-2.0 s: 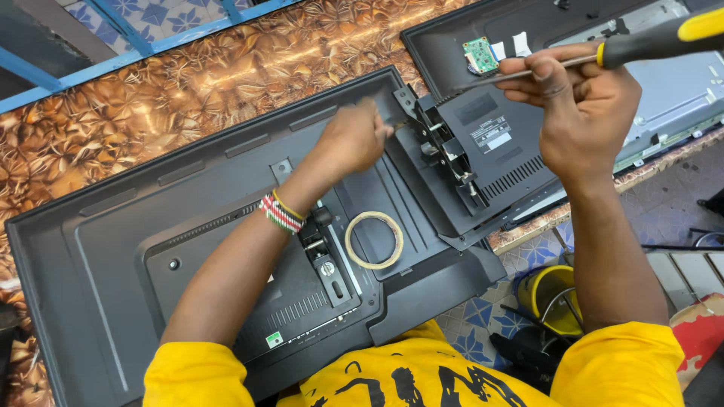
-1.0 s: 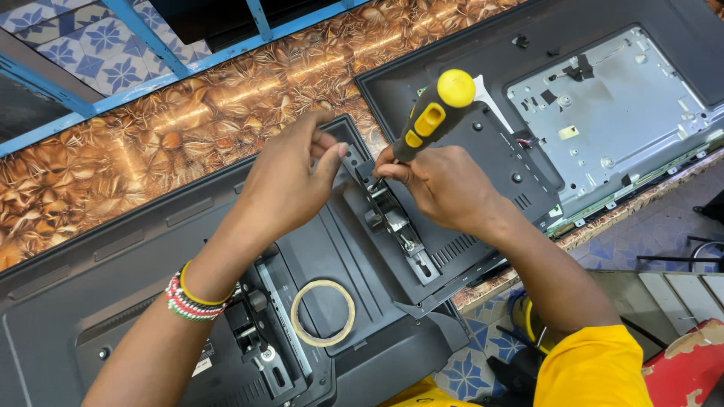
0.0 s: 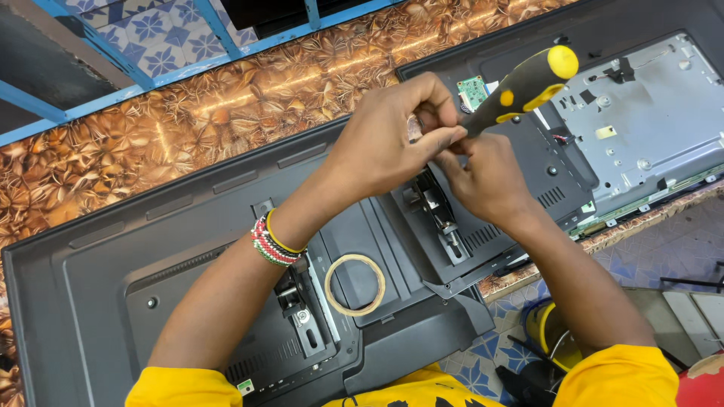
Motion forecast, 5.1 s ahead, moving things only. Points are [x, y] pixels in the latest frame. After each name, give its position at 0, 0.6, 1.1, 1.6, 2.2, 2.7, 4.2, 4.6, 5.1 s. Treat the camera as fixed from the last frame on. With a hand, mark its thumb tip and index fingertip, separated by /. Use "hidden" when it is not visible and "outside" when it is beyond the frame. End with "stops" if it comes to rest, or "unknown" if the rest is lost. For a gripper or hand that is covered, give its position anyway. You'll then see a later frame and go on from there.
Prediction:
black and yellow screwdriver: [486, 115] [470, 105] [479, 109] [487, 117] [626, 169] [485, 198] [173, 367] [175, 355] [206, 345]
black metal TV mount bracket: [436, 207] [436, 207] [431, 197] [432, 197] [436, 197] [404, 196] outside outside outside
silver metal washer: hidden hidden hidden hidden hidden [452, 229] [156, 395] [158, 382] [154, 384]
left hand: [463, 140]/[449, 122] [416, 147]/[386, 129] [401, 155]/[404, 160] [403, 154]/[416, 167] [404, 144]/[417, 163] [363, 136]/[378, 154] outside outside [20, 381]/[63, 384]
right hand: [437, 151]/[424, 146] [437, 139]/[426, 132] [437, 143]/[432, 132] [445, 140]/[438, 134] [573, 189]/[552, 188] [463, 240]/[468, 218] [172, 399]/[205, 399] [173, 389]/[200, 384] [221, 372]/[212, 341]

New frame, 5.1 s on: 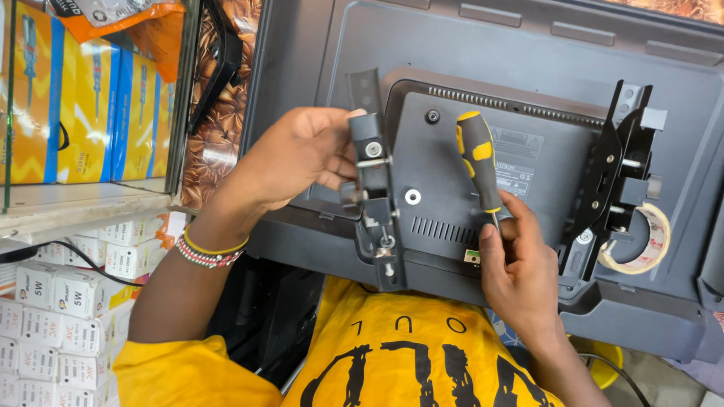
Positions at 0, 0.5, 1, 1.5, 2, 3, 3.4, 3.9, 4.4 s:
black and yellow screwdriver: [489, 198] [518, 184] [529, 187] [623, 228] [567, 84] [549, 73] [523, 69] [532, 66] [541, 67]
black metal TV mount bracket: [377, 187] [425, 159] [434, 141] [438, 138] [438, 135] [442, 141] [443, 139] [433, 140] [436, 141]
left hand: [363, 119]/[379, 148] [443, 82]/[434, 124] [452, 77]/[441, 111] [449, 65]/[436, 104] [447, 60]/[440, 106] [450, 66]/[450, 111] [443, 64]/[437, 107] [434, 66]/[436, 108] [426, 66]/[443, 96]
right hand: [492, 232]/[497, 198] [512, 215]/[526, 190] [518, 206]/[528, 187] [652, 213]/[584, 219] [508, 72]/[495, 86] [490, 68]/[488, 91] [487, 61]/[487, 90] [505, 69]/[496, 79] [499, 71]/[495, 79]

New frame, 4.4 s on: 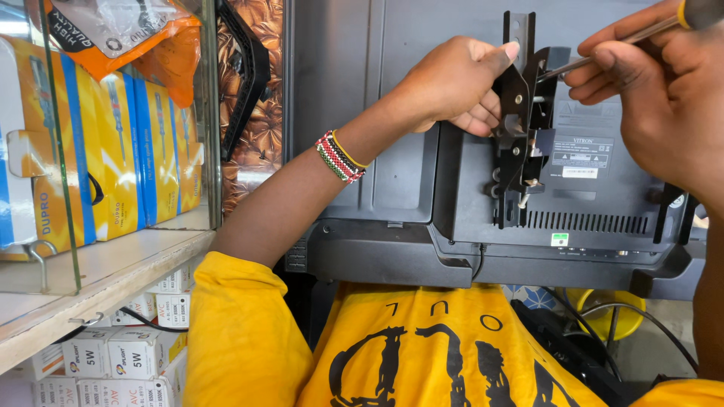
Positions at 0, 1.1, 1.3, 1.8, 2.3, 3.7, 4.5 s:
black and yellow screwdriver: [662, 26] [658, 49] [677, 54] [702, 29] [656, 10] [580, 1] [569, 22]
black metal TV mount bracket: [521, 124] [530, 116] [534, 124] [520, 132] [510, 140] [431, 162] [480, 144]
left hand: [517, 44]/[517, 74] [512, 53]/[491, 97] [516, 63]/[488, 101] [513, 61]/[512, 96] [516, 69]/[528, 95] [449, 92]/[456, 93] [499, 70]/[495, 94]
right hand: [607, 37]/[592, 47] [623, 48]/[606, 53] [626, 50]/[609, 56] [605, 54]/[593, 75] [590, 57]/[611, 69] [618, 55]/[606, 16] [583, 64]/[612, 67]

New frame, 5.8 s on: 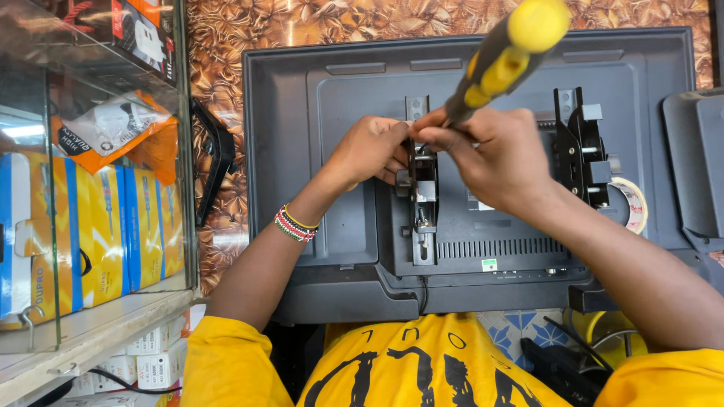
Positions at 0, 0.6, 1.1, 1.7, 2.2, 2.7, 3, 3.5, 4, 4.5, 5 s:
black and yellow screwdriver: [469, 96] [495, 190] stops
silver metal washer: hidden hidden hidden [439, 222] [441, 260] [428, 268] [431, 275] [446, 248] [460, 221] stops
small black plastic spacer: hidden hidden [383, 236] [410, 267] [428, 261] [422, 271] hidden hidden hidden hidden hidden
left hand: [409, 125]/[415, 149] [399, 247]/[404, 214] [388, 244]/[396, 226] [415, 267]/[427, 256] [434, 265]/[433, 240] [431, 272]/[428, 251] [437, 280]/[423, 255] [426, 249]/[415, 217] [416, 250]/[415, 216] [411, 249]/[411, 218] [409, 247]/[410, 223]
right hand: [435, 129]/[428, 124] [494, 229]/[505, 212] [441, 221]/[437, 209] [442, 227]/[442, 210] [448, 260]/[452, 249] [433, 267]/[436, 260] [434, 278]/[436, 265] [455, 222]/[452, 216] [465, 215]/[461, 208] [468, 235]/[470, 206] [462, 227]/[465, 214]

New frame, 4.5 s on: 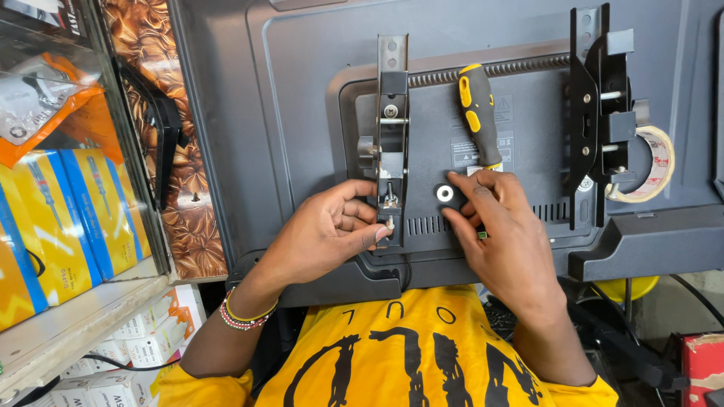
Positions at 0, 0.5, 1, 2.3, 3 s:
black and yellow screwdriver: [490, 157] [490, 157] [490, 157] [489, 156] [621, 251]
silver metal washer: [445, 193] [445, 192] [403, 203] hidden hidden
right hand: [450, 212]/[452, 177] [444, 201]/[448, 185] [403, 209]/[404, 194] [479, 208]/[501, 181] [520, 217]/[507, 211]

